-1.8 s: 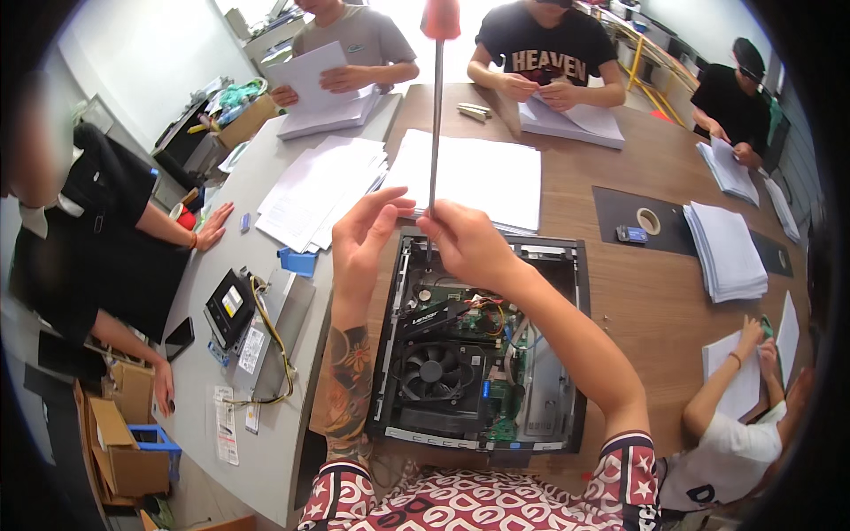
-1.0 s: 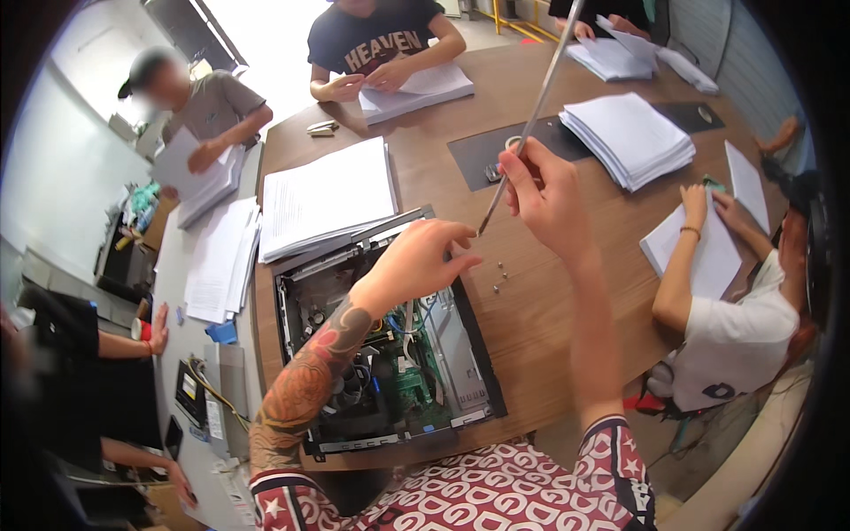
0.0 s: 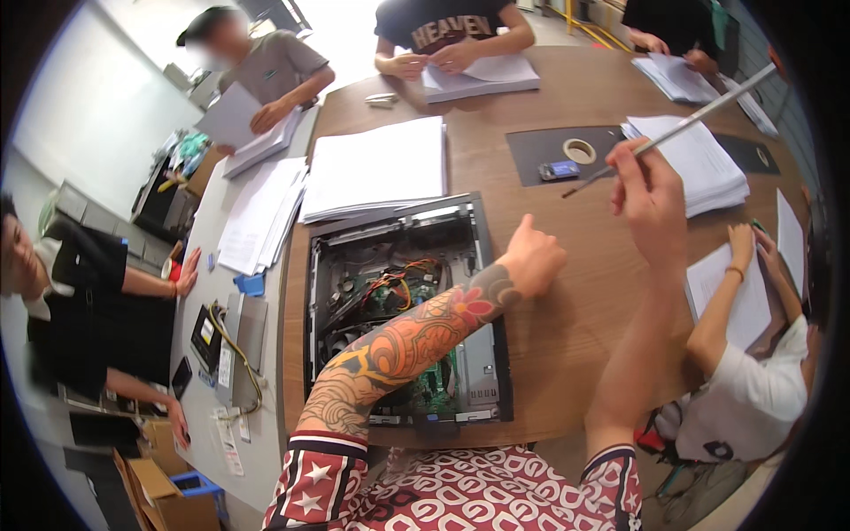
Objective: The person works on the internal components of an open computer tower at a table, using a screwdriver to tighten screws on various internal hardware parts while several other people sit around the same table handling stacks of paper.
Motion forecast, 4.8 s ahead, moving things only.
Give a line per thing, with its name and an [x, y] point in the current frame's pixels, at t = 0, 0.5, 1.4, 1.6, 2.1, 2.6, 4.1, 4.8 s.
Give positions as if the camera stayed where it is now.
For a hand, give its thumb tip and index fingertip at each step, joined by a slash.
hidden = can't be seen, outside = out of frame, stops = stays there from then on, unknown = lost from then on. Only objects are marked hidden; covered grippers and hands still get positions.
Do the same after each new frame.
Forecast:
long screwdriver with orange handle: [680, 127] [638, 132] [635, 104] [639, 113] [620, 135] [601, 177] [362, 180] [259, 198]
small silver screw: [526, 270] [529, 288] [529, 288] [529, 288] [529, 288] hidden hidden hidden
left hand: [532, 280]/[536, 273] [425, 362]/[433, 348] [454, 379]/[456, 369] [456, 376]/[458, 365] [413, 360]/[419, 347] [325, 413]/[327, 394] [319, 264]/[328, 255] [260, 217]/[267, 205]
right hand: [620, 149]/[612, 165] [596, 148]/[591, 165] [576, 153]/[574, 170] [582, 151]/[579, 166] [585, 148]/[581, 161] [615, 152]/[604, 162] [355, 211]/[364, 222] [315, 276]/[313, 259]

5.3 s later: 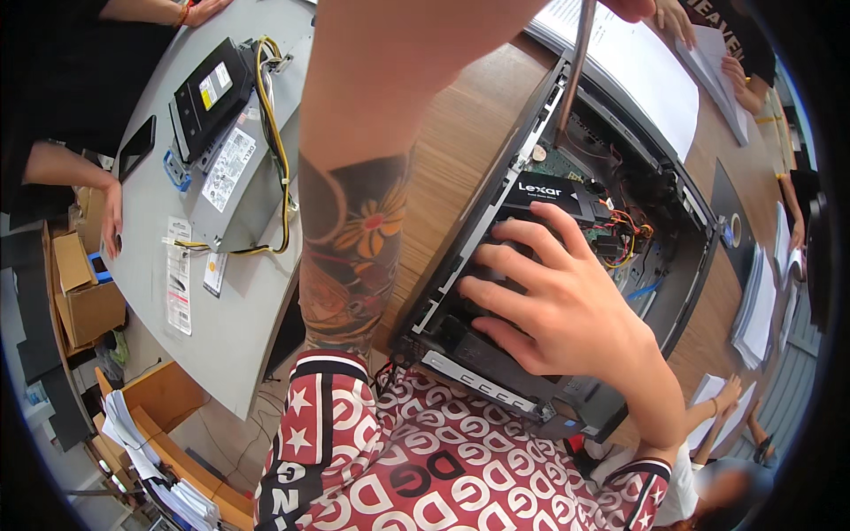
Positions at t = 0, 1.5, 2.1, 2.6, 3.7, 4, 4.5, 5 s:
long screwdriver with orange handle: [583, 40] hidden outside outside hidden hidden hidden outside
black Lexar SSD: [547, 196] [562, 187] [605, 135] [599, 137] [579, 174] [573, 181] [557, 199] [557, 199]
right hand: [489, 323]/[480, 290] [617, 215]/[616, 204] [630, 203]/[639, 200] [629, 200]/[638, 198] [617, 231]/[621, 212] [610, 248]/[610, 221] [667, 221]/[664, 219] [676, 215]/[676, 213]

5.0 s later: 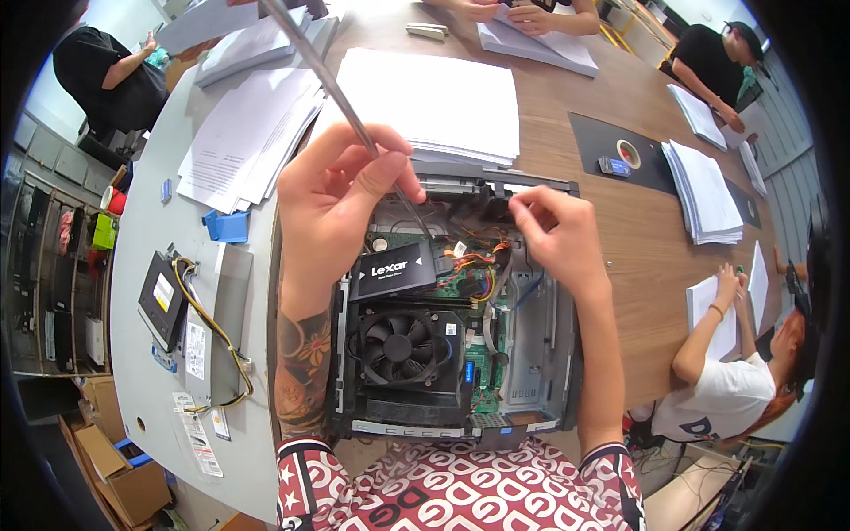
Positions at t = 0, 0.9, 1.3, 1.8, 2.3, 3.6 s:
long screwdriver with orange handle: [319, 69] [320, 71] [381, 69] [399, 73] [296, 89] [87, 162]
left hand: [402, 158]/[405, 147] [398, 158]/[398, 150] [391, 150]/[397, 148] [385, 157]/[400, 146] [356, 164]/[347, 180] [153, 180]/[189, 215]
right hand: [518, 210]/[520, 207] [564, 244]/[567, 244] [484, 286]/[470, 246] [486, 290]/[484, 278] [474, 288]/[471, 271] [484, 271]/[478, 251]

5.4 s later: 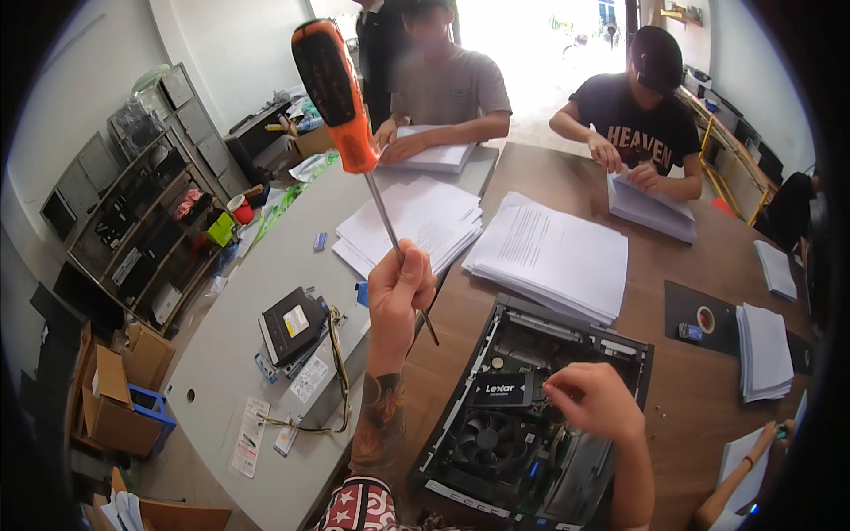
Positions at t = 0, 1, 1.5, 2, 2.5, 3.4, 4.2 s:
long screwdriver with orange handle: [379, 202] [427, 224] [377, 217] [402, 184] [538, 185] [550, 201] [467, 188]
left hand: [411, 245]/[413, 282] [420, 245]/[444, 281] [376, 245]/[396, 276] [416, 228]/[433, 268] [524, 244]/[538, 284] [544, 238]/[545, 272] [464, 242]/[495, 278]
right hand: [550, 393]/[552, 392] [567, 340]/[571, 341] [688, 413]/[690, 406] [658, 402]/[661, 391] [662, 371]/[666, 363] [533, 363]/[534, 358] [530, 370]/[533, 367]

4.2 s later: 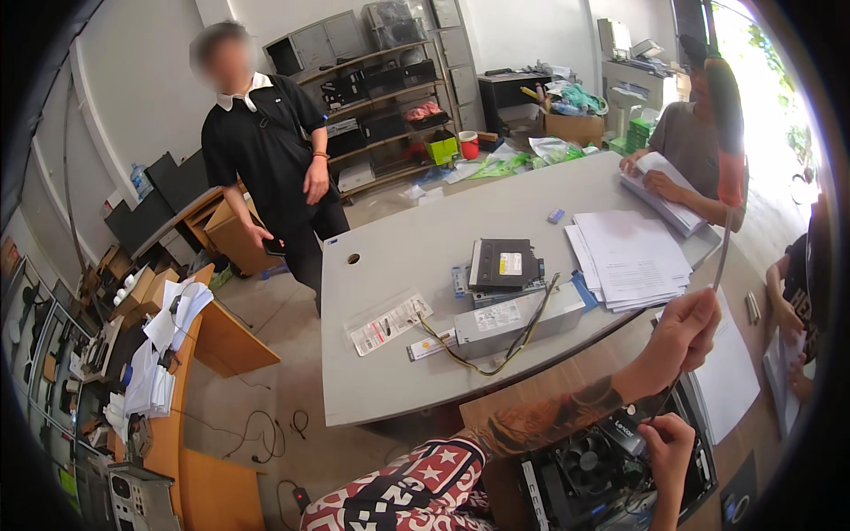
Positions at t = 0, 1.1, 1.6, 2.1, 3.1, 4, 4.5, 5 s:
long screwdriver with orange handle: [724, 252] [718, 249] [719, 256] [682, 238] [603, 230] [596, 266] [587, 260] [578, 254]
small silver screw: hidden hidden hidden [626, 415] [585, 373] [583, 369] [595, 376] [608, 384]
left hand: [704, 289]/[700, 331] [699, 288]/[693, 331] [700, 292]/[694, 339] [672, 242]/[670, 293] [593, 220]/[591, 264] [601, 220]/[584, 249] unknown
right hand: [644, 431]/[647, 430] [636, 432]/[642, 426] [634, 440]/[639, 435] [661, 422]/[668, 412] [623, 484]/[627, 453] outside/[583, 520] outside outside

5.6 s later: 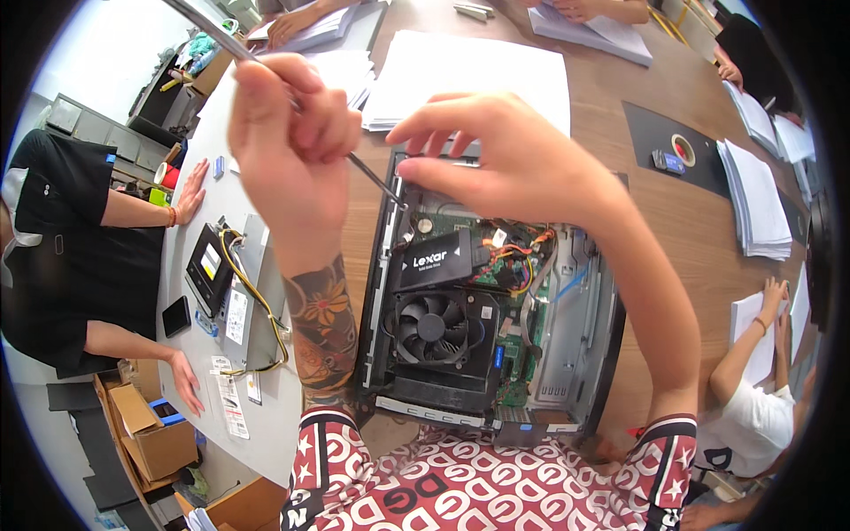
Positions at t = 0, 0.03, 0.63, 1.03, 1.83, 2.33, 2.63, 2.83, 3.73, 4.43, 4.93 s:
long screwdriver with orange handle: [246, 56] [268, 56] [349, 47] [346, 56] [225, 125] [188, 178] [201, 166] [221, 149] [223, 152] [220, 157] [176, 161]
small silver screw: [406, 207] [412, 198] hidden hidden [397, 197] [381, 200] [404, 176] [408, 174] [428, 160] [416, 159] hidden
left hand: [223, 79]/[311, 85] [246, 78]/[326, 88] [355, 95]/[394, 120] [356, 97]/[395, 123] [193, 129]/[248, 129] [135, 180]/[164, 193] [143, 171]/[170, 183] [153, 160]/[182, 164] [164, 158]/[195, 159] [166, 165]/[197, 165] [192, 164]/[226, 156]
right hand: [415, 158]/[406, 143] [411, 163]/[402, 149] [399, 182]/[391, 172] [400, 182]/[398, 174] [446, 123]/[444, 114] [455, 114]/[454, 107] [425, 147]/[411, 134] [418, 173]/[395, 145] [422, 177]/[406, 147] [426, 176]/[418, 166] [447, 167]/[437, 171]

